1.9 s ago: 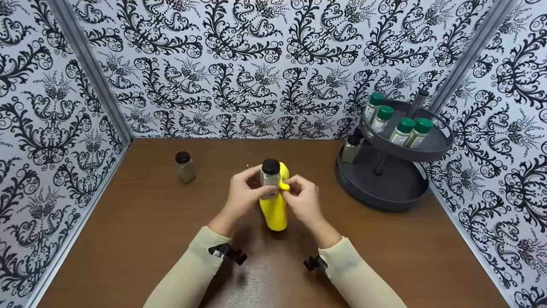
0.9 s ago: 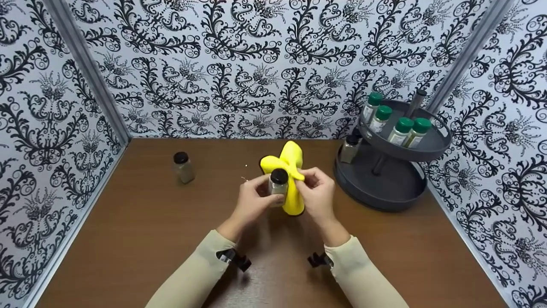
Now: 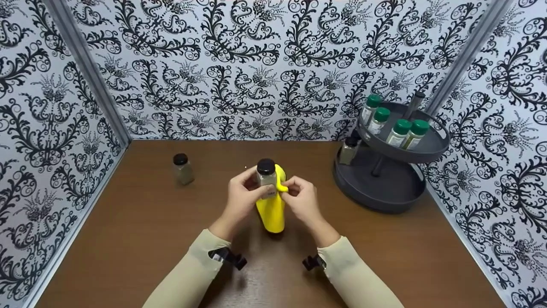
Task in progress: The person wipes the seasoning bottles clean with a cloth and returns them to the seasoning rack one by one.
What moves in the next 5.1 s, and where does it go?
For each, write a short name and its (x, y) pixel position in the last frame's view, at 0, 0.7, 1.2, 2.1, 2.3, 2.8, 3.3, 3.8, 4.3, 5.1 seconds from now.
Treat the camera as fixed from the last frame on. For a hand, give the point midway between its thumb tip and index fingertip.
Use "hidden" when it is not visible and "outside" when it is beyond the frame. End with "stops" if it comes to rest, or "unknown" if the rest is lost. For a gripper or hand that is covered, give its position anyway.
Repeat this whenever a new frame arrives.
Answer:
glass spice bottle with black cap: (266, 179) (273, 187) (262, 192) (258, 192) (260, 191) (263, 190) (275, 186) (277, 185) (265, 173) (278, 186)
yellow cleaning cloth: (273, 206) (288, 185) (292, 187) (296, 185) (296, 185) (292, 188) (290, 189) (290, 181) (271, 203) (291, 187)
left hand: (272, 178) (278, 189) (265, 195) (260, 189) (261, 193) (266, 193) (280, 189) (284, 187) (272, 174) (285, 189)
right hand: (281, 191) (291, 182) (306, 173) (310, 171) (310, 172) (305, 174) (298, 177) (292, 179) (280, 191) (294, 179)

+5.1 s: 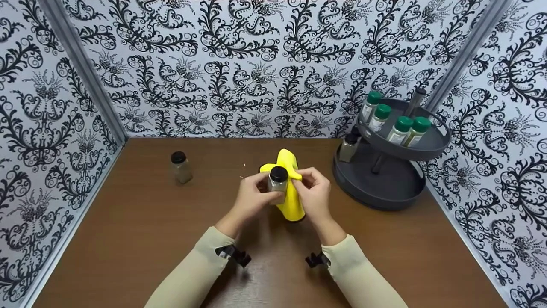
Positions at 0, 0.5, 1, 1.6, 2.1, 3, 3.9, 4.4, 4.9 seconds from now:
glass spice bottle with black cap: (278, 185) (275, 187) (271, 183) (268, 179) (276, 187) (271, 184) (277, 189) (274, 187) (268, 181)
yellow cleaning cloth: (291, 186) (288, 184) (284, 192) (277, 208) (289, 186) (283, 197) (290, 190) (286, 189) (275, 205)
left hand: (284, 188) (282, 191) (278, 185) (274, 179) (282, 191) (278, 186) (282, 192) (280, 190) (275, 182)
right hand: (294, 177) (291, 178) (286, 184) (281, 190) (295, 177) (285, 185) (294, 179) (289, 181) (281, 189)

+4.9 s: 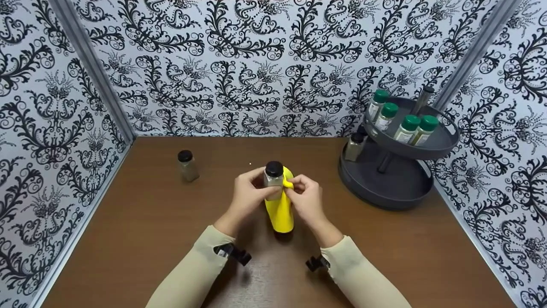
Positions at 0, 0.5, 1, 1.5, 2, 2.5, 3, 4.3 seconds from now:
glass spice bottle with black cap: (273, 180) (267, 182) (261, 186) (260, 187) (263, 188) (265, 189) (279, 189) (269, 176)
yellow cleaning cloth: (280, 204) (296, 187) (301, 183) (300, 184) (298, 186) (296, 187) (292, 187) (277, 203)
left hand: (280, 181) (273, 185) (264, 190) (260, 185) (262, 187) (269, 193) (283, 190) (276, 176)
right hand: (286, 188) (309, 173) (317, 169) (315, 169) (312, 171) (310, 172) (298, 176) (284, 190)

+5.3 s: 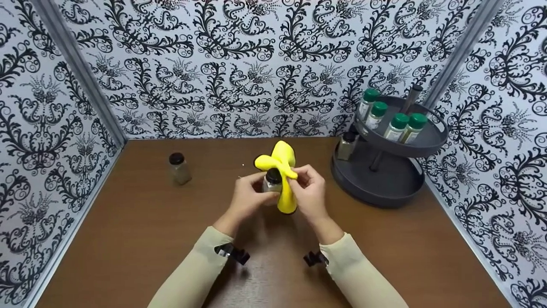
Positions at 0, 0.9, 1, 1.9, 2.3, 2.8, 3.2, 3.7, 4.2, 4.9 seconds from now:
glass spice bottle with black cap: (273, 185) (265, 178) (265, 177) (274, 185) (273, 185) (270, 182) (267, 179) (270, 180) (274, 185) (265, 190)
yellow cleaning cloth: (285, 177) (272, 202) (272, 203) (288, 178) (285, 182) (278, 197) (270, 207) (279, 204) (288, 186) (289, 183)
left hand: (279, 187) (272, 179) (271, 177) (282, 186) (279, 187) (277, 183) (273, 178) (277, 179) (282, 186) (270, 192)
right hand: (289, 176) (279, 188) (279, 188) (293, 174) (288, 177) (283, 183) (278, 189) (283, 184) (289, 178) (301, 171)

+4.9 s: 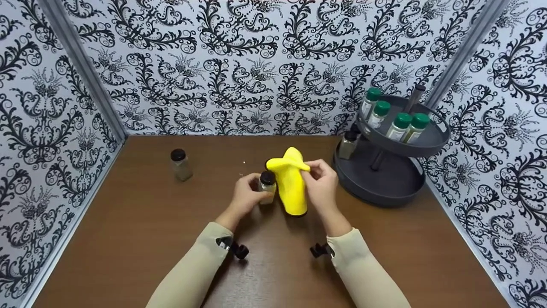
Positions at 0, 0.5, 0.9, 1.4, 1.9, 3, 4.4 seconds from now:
yellow cleaning cloth: (291, 181) (293, 180) (293, 181) (292, 182) (291, 183) (282, 194) (290, 183)
left hand: (272, 189) (266, 189) (258, 182) (264, 187) (270, 191) (277, 183) (281, 189)
right hand: (303, 169) (307, 167) (307, 168) (306, 168) (304, 168) (286, 181) (293, 173)

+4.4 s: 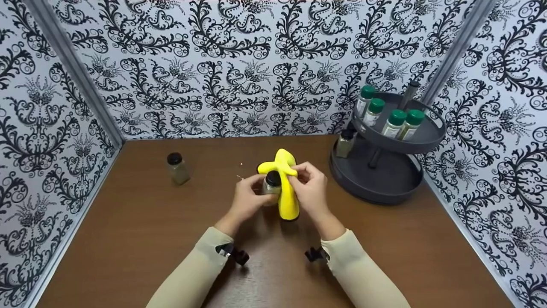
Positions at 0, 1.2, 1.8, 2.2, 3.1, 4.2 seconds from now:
yellow cleaning cloth: (286, 184) (284, 197) (285, 182) (282, 185) (277, 205) (285, 185)
left hand: (278, 189) (274, 183) (278, 187) (276, 185) (273, 179) (278, 187)
right hand: (289, 174) (285, 179) (286, 176) (285, 178) (279, 186) (289, 174)

